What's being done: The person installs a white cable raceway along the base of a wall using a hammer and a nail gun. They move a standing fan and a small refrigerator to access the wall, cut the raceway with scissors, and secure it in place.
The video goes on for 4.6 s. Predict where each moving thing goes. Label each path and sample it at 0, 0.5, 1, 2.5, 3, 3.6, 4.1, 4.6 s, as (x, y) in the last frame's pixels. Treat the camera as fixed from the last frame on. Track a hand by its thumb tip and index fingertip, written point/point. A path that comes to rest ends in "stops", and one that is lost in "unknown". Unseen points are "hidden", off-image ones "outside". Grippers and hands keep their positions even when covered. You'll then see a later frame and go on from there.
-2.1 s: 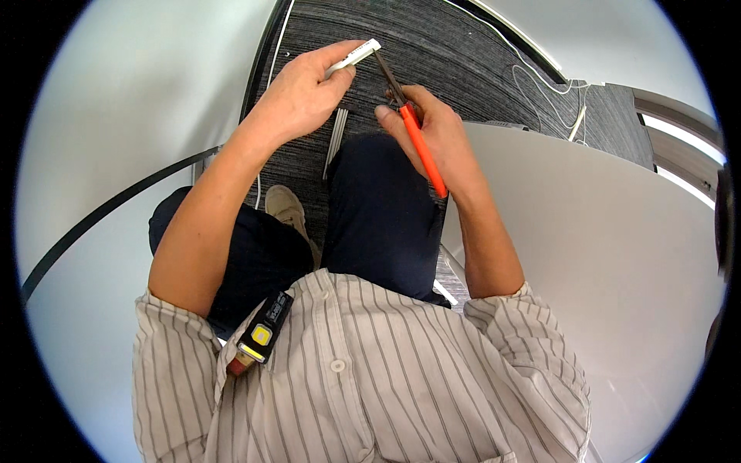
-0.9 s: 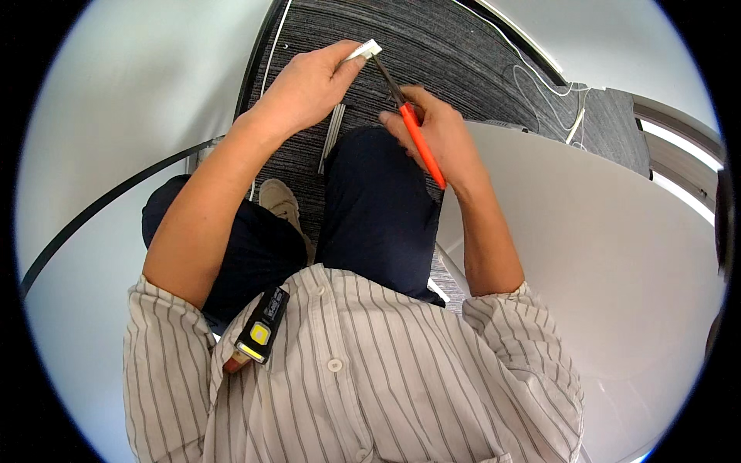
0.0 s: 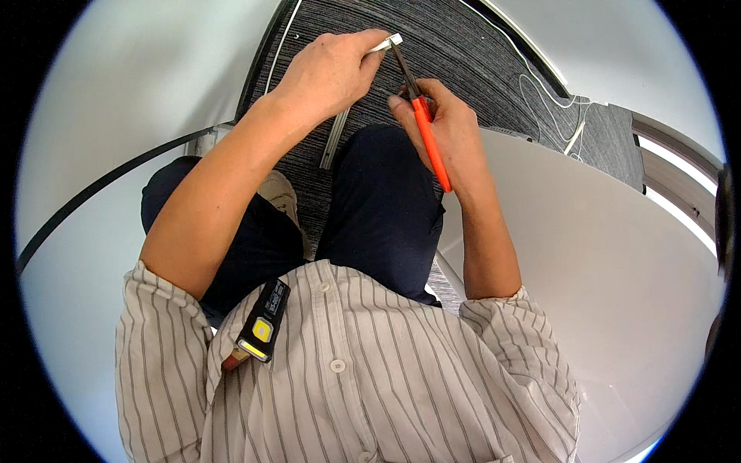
white plastic cable raceway: (383, 45) (385, 43) (371, 52) (287, 117) (296, 121) (299, 115) (291, 128) (380, 100)
orange-handled scissors: (420, 111) (420, 111) (423, 132) (431, 37) (447, 45) (457, 55) (468, 78) (461, 86)
left hand: (377, 55)/(384, 37) (376, 52)/(384, 33) (362, 63)/(374, 42) (366, 74)/(374, 74) (377, 81)/(387, 85) (381, 69)/(388, 73) (381, 80)/(391, 70) (373, 110)/(399, 88)
right hand: (398, 105)/(414, 95) (398, 99)/(421, 95) (405, 140)/(412, 122) (437, 40)/(412, 18) (453, 45)/(424, 26) (451, 60)/(435, 20) (455, 111)/(446, 87) (456, 120)/(448, 81)

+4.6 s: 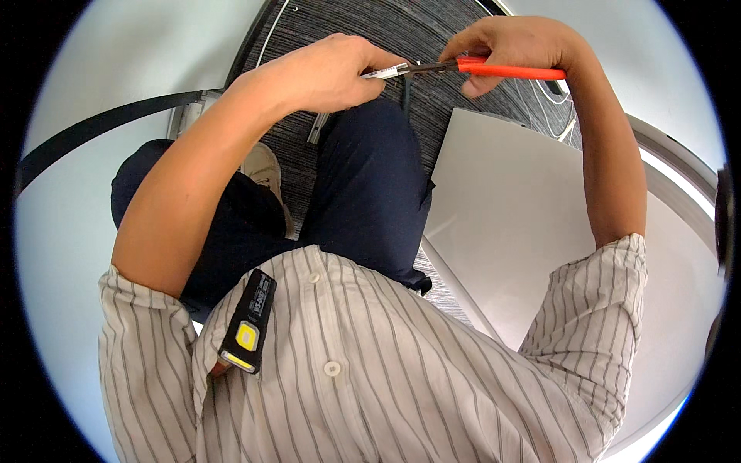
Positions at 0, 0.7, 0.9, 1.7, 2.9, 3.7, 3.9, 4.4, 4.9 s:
white plastic cable raceway: (382, 73) (278, 117) (280, 117) (270, 99) (244, 52) (255, 23) (241, 41) (229, 60) (233, 54)
orange-handled scissors: (472, 66) (467, 65) (466, 67) (458, 35) hidden hidden hidden hidden hidden
left hand: (374, 82)/(403, 62) (360, 87)/(398, 65) (359, 88)/(398, 66) (368, 30)/(353, 34) outside (235, 84)/(226, 92) (228, 80)/(224, 84) (236, 97)/(225, 99) (230, 98)/(230, 97)
right hand: (466, 100)/(456, 61) (456, 102)/(451, 62) (460, 105)/(451, 62) (429, 34)/(430, 31) (231, 71)/(245, 69) outside outside (253, 15)/(260, 9) (253, 12)/(258, 7)

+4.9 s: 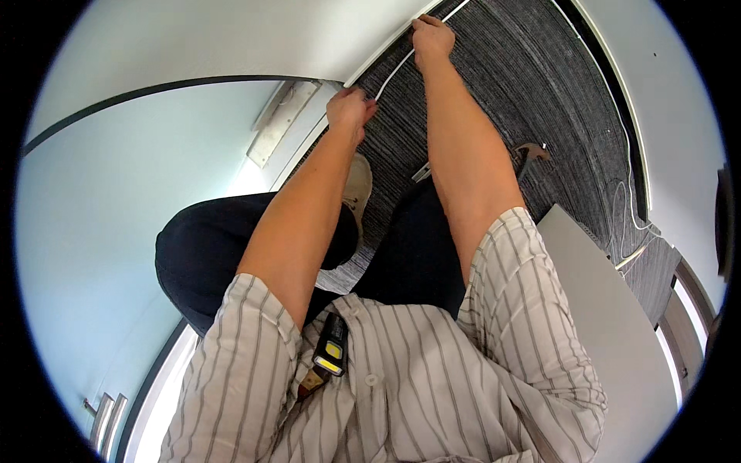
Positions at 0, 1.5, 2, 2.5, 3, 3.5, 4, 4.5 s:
white plastic cable raceway: (380, 53) (398, 33) (405, 25) (396, 30) (378, 53) (397, 32) (396, 35) (422, 14)
grey metal manual nail gun: (423, 172) (423, 172) (423, 172) (449, 144) (421, 44) (344, 89) (371, 89) (482, 73)
left hand: (361, 95)/(360, 94) (353, 76)/(326, 74) (352, 76)/(331, 87) (351, 74)/(322, 74) (360, 74)/(326, 72) (355, 95)/(331, 77) (353, 90)/(337, 76) (358, 76)/(337, 73)
right hand: (415, 21)/(420, 17) (522, 38)/(516, 37) (443, 215)/(444, 214) (436, 145)/(439, 155) (448, 31)/(430, 32) (370, 75)/(347, 80) (376, 75)/(369, 80) (537, 72)/(467, 60)

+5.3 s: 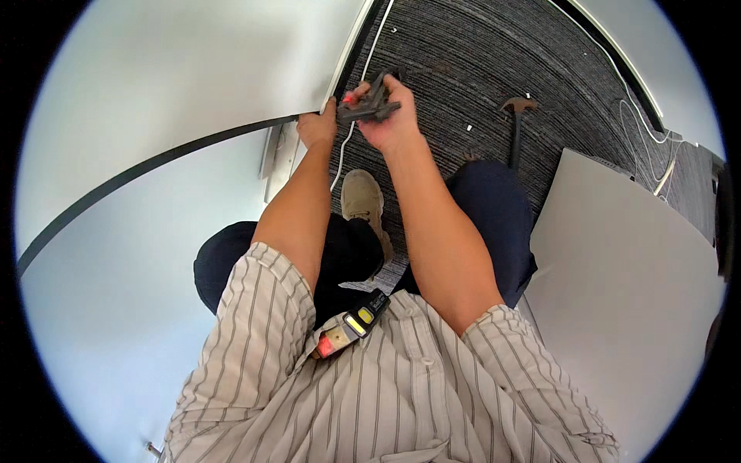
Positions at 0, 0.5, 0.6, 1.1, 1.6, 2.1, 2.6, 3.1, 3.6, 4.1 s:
grey metal manual nail gun: (370, 102) (340, 116) (338, 114) (324, 91) (311, 79) (307, 80) (318, 82) (315, 81) (327, 78) (331, 73)
claw hammer with dark handle: (515, 137) (515, 137) (515, 137) (515, 137) (515, 137) (515, 137) (513, 137) (511, 138) (567, 125) (405, 172)
left hand: (334, 99)/(312, 104) (336, 101)/(320, 113) (337, 106)/(320, 115) (333, 115)/(316, 113) (338, 94)/(332, 91) (328, 93)/(326, 88) (347, 85)/(335, 89) (346, 83)/(329, 89) (349, 84)/(336, 87) (355, 85)/(337, 82)
right hand: (389, 74)/(364, 79) (357, 95)/(334, 102) (354, 95)/(331, 102) (344, 78)/(326, 84) (334, 75)/(309, 72) (330, 78)/(310, 86) (488, 55)/(477, 63) (505, 163)/(521, 158) (571, 121)/(553, 127) (398, 174)/(384, 181)

